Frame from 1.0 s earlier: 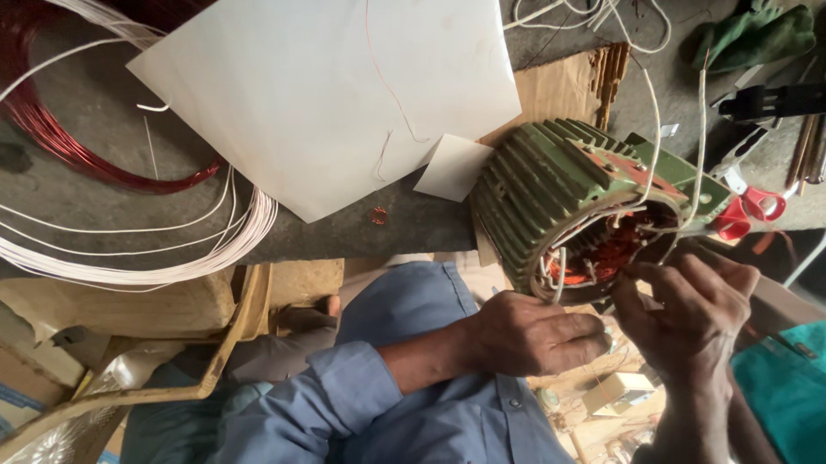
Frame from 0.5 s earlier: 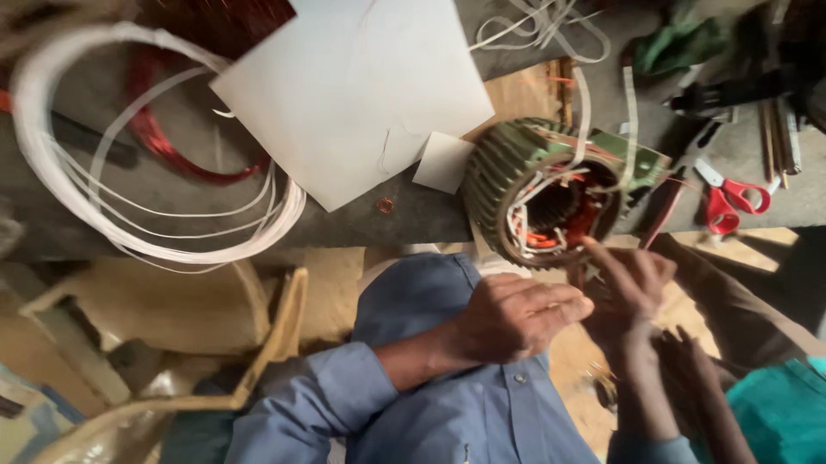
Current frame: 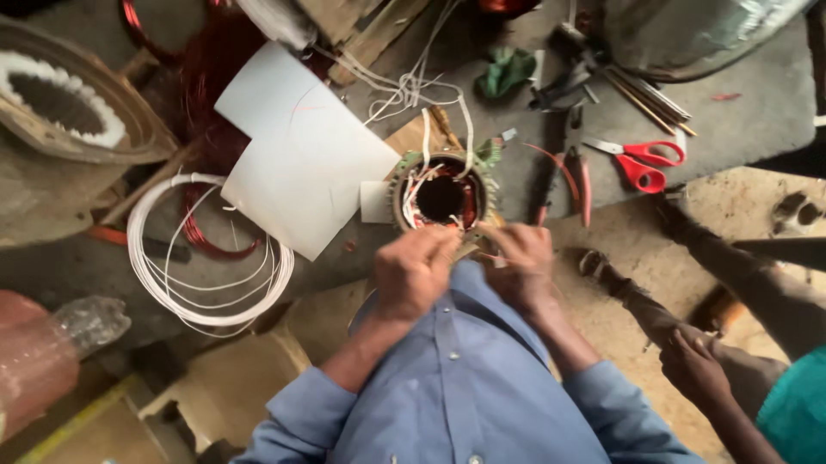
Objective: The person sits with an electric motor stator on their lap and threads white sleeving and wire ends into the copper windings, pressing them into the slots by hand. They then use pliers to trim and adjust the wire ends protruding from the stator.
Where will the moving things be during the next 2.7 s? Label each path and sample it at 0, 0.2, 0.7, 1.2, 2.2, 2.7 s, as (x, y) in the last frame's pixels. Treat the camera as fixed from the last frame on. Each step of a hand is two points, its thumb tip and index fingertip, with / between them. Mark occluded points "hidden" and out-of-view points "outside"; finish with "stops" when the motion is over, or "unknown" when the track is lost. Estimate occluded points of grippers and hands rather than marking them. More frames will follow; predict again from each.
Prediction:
red-handled pliers: (563, 161) (557, 163) (569, 204) (469, 297) (449, 297) (494, 315)
left hand: (453, 241)/(453, 232) (427, 220)/(422, 212) (419, 226)/(415, 221) (421, 253)/(417, 243) (427, 265)/(423, 253) (317, 211)/(309, 213)
right hand: (491, 246)/(492, 226) (527, 214)/(568, 178) (564, 229)/(564, 231) (488, 343)/(465, 319) (436, 328)/(422, 330) (518, 334)/(508, 309)

